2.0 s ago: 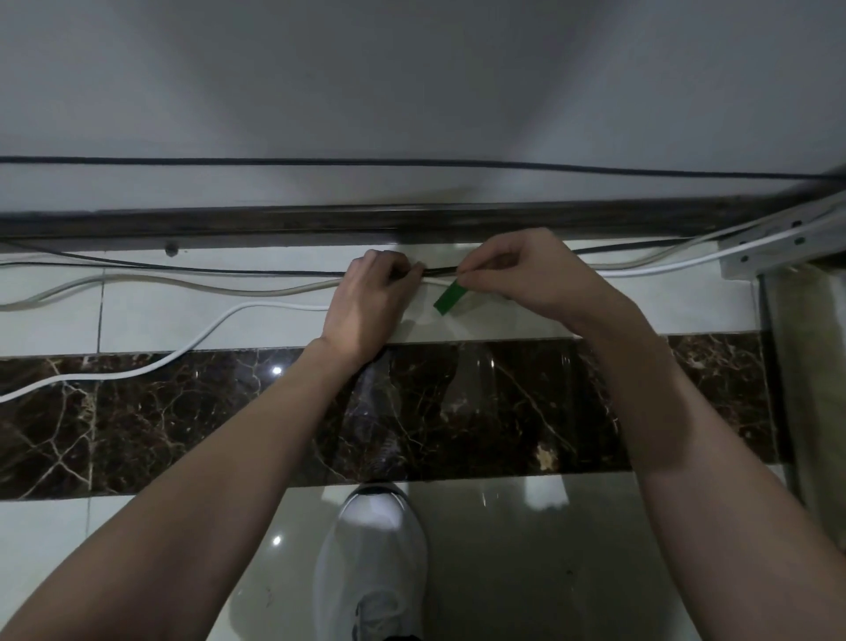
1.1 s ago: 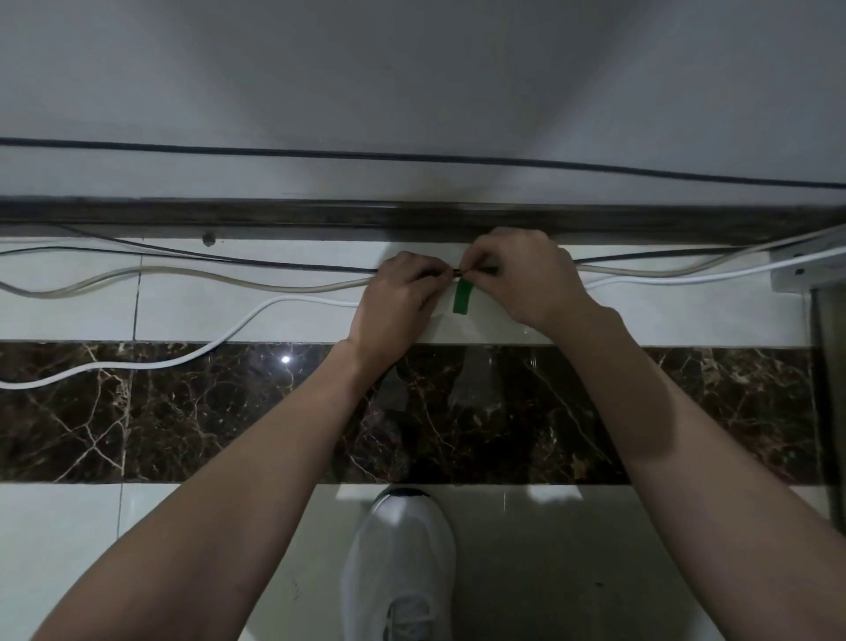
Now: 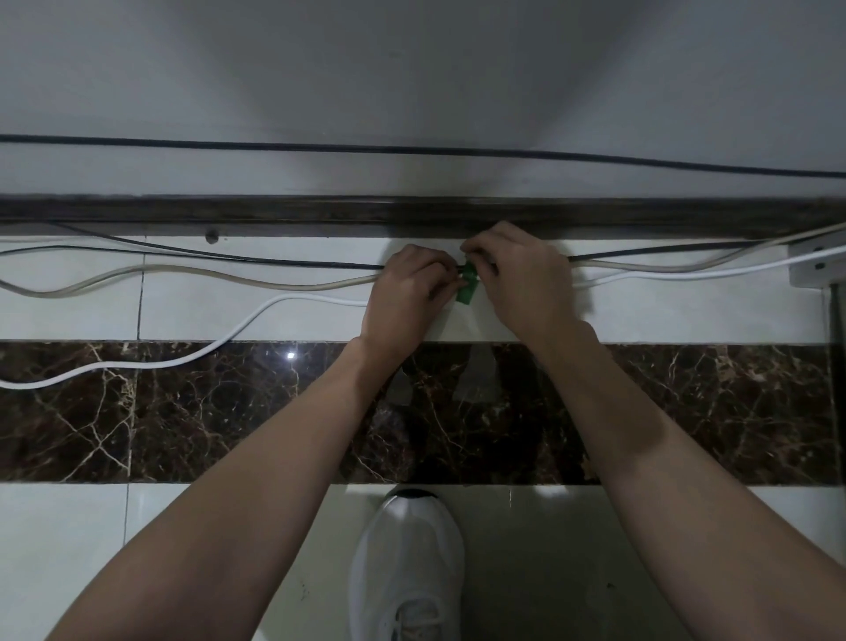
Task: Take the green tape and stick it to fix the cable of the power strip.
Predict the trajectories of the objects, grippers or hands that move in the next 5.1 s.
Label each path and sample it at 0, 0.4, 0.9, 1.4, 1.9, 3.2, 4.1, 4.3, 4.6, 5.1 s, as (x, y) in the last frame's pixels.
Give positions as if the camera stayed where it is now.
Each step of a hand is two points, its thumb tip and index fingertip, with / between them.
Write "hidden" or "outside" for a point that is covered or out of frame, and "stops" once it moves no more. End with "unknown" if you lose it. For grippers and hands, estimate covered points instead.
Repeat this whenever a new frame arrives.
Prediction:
bunch of white, beige and black cables: (365, 280) (364, 282) (365, 281) (361, 282) (356, 283) (357, 282) (352, 281) stops
right hand: (472, 249)/(468, 246) (474, 247)/(469, 242) (485, 272)/(485, 261) (469, 274)/(475, 261) (469, 276)/(476, 260) (481, 274)/(484, 246) (469, 272)/(478, 261) (479, 273)/(479, 262) (468, 278)/(477, 260) (461, 291)/(475, 254)

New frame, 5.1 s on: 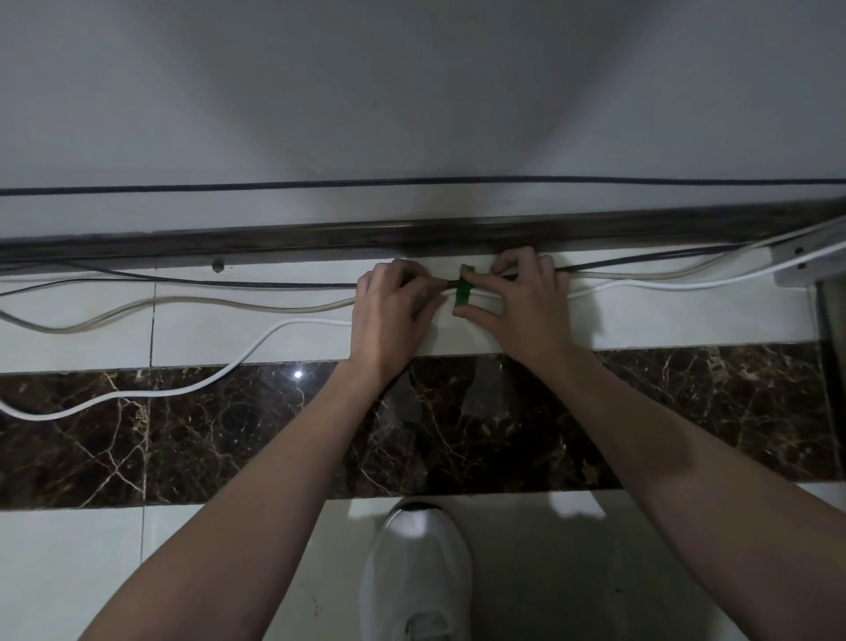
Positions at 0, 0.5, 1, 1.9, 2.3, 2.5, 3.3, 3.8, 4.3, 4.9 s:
bunch of white, beige and black cables: (349, 301) (365, 299) (361, 301) (362, 299) (368, 296) (364, 298) (244, 299) stops
left hand: (437, 292)/(434, 282) (459, 287)/(459, 272) (462, 294)/(458, 266) (460, 302)/(455, 263) (459, 304)/(456, 271) (453, 296)/(460, 270) (434, 343)/(446, 360) unknown
right hand: (456, 306)/(468, 270) (507, 294)/(505, 276) (510, 292)/(507, 277) (511, 290)/(509, 277) (508, 290)/(506, 276) (509, 289)/(506, 277) (558, 339)/(550, 326) unknown

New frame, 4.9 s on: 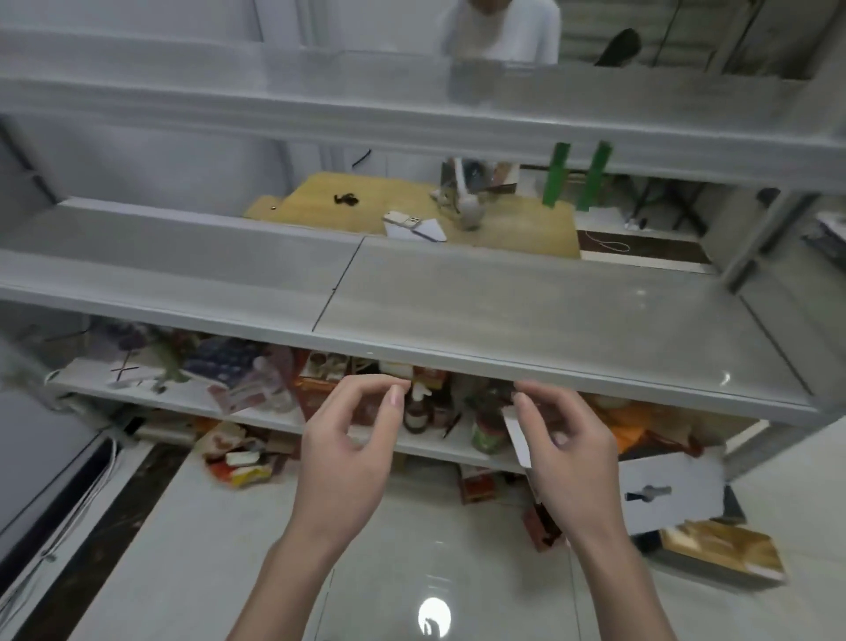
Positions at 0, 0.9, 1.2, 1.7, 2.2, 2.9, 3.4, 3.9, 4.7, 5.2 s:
green tape strip: (555, 174) (555, 174) (556, 170) (539, 280) (432, 456) outside outside outside outside outside
bunch of white, beige and black cables: (53, 546) (53, 546) (53, 546) (53, 546) (53, 546) (53, 546) (53, 546) (53, 546) (53, 546) outside
left hand: (396, 394)/(411, 385) (539, 205)/(542, 205) (551, 200)/(554, 200) (540, 311)/(544, 311) (410, 459)/(440, 468) outside outside outside outside outside
right hand: (521, 401)/(514, 385) (571, 239)/(562, 232) (582, 240)/(575, 234) (566, 285)/(558, 280) (435, 451)/(428, 459) outside outside outside outside outside

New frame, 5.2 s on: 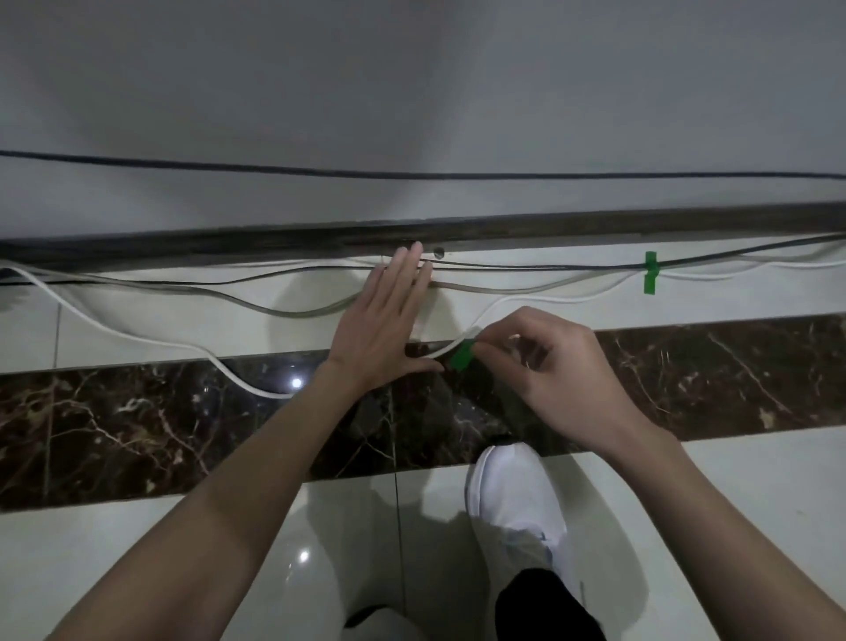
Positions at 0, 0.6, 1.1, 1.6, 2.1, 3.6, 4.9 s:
green tape strip: (463, 355) (453, 310) (453, 296) (444, 288) (413, 296) (413, 289) (413, 287)
bunch of white, beige and black cables: (436, 284) (430, 281) (422, 282) (414, 281) (406, 284) stops
left hand: (444, 365)/(418, 263) (426, 316)/(415, 267) (396, 300)/(409, 272) (388, 296)/(395, 276) (390, 293)/(393, 284) (384, 299)/(390, 290) (385, 294)/(391, 290)
right hand: (476, 350)/(477, 351) (469, 301)/(462, 304) (465, 287)/(461, 290) (453, 280)/(452, 282) (417, 275)/(417, 277) (412, 259)/(420, 258) (410, 285)/(411, 275)

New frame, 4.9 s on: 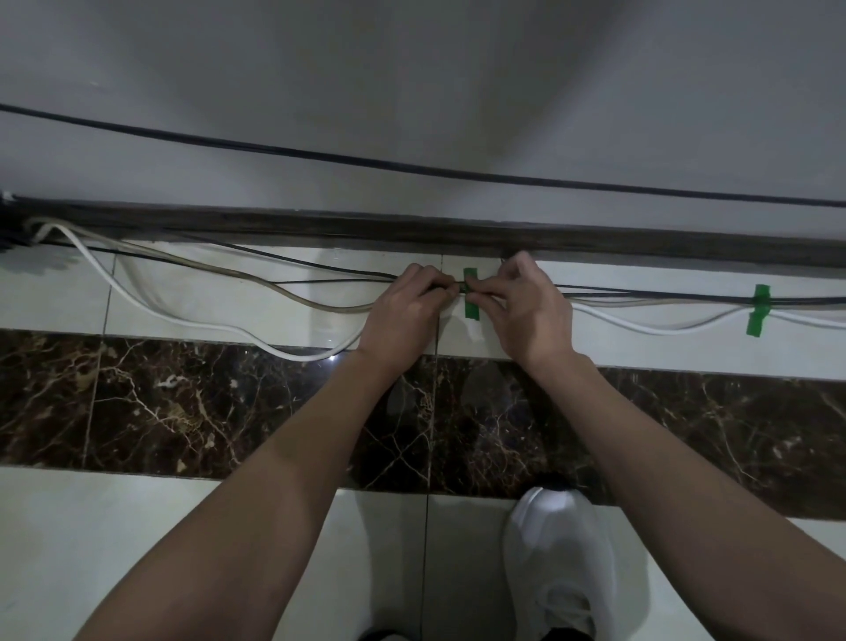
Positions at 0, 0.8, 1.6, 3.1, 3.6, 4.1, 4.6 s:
bunch of white, beige and black cables: (460, 288) (460, 286) (461, 286) (452, 279) (453, 280) outside outside
left hand: (440, 297)/(447, 294) (438, 299)/(447, 291) (444, 295)/(447, 292) (414, 334)/(445, 285) (414, 344)/(445, 285) unknown
right hand: (469, 291)/(471, 280) (472, 298)/(479, 282) (476, 289)/(483, 289) (468, 310)/(474, 273) (475, 294)/(477, 276) unknown

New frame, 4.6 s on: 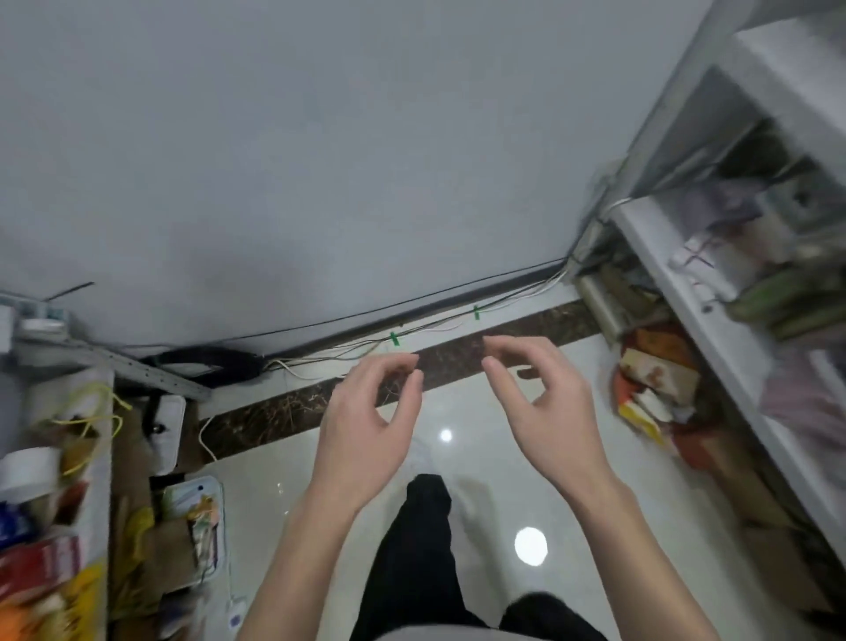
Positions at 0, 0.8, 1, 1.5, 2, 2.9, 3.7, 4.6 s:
green tape strip: hidden hidden hidden hidden hidden hidden outside (215, 391)

